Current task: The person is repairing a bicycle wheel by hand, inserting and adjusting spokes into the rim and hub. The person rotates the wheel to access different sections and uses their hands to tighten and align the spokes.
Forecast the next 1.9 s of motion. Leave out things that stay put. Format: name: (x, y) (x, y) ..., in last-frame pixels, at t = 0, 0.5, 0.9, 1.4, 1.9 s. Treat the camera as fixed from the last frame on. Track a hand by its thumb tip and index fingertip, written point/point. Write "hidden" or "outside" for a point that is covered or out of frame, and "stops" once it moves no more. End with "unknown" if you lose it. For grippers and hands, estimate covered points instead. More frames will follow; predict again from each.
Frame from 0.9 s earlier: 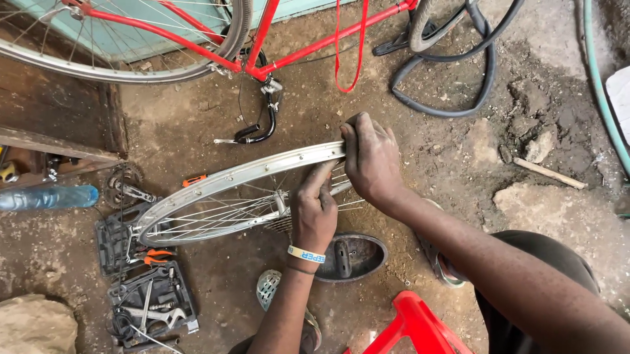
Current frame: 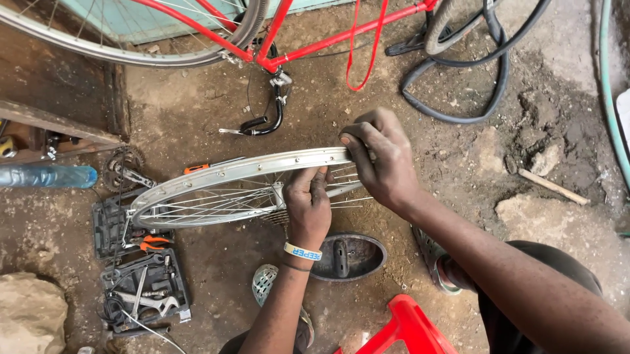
silver spoked bicycle wheel without tire: (258, 189) (251, 193) (251, 206) (261, 222) (261, 229)
left hand: (320, 166)/(337, 157) (316, 175)/(332, 163) (315, 182)/(329, 169) (328, 185)/(342, 175) (328, 183)/(342, 180)
right hand: (346, 134)/(346, 139) (332, 155)/(338, 151) (330, 166)/(329, 168) (336, 162)/(336, 164) (341, 166)/(340, 170)

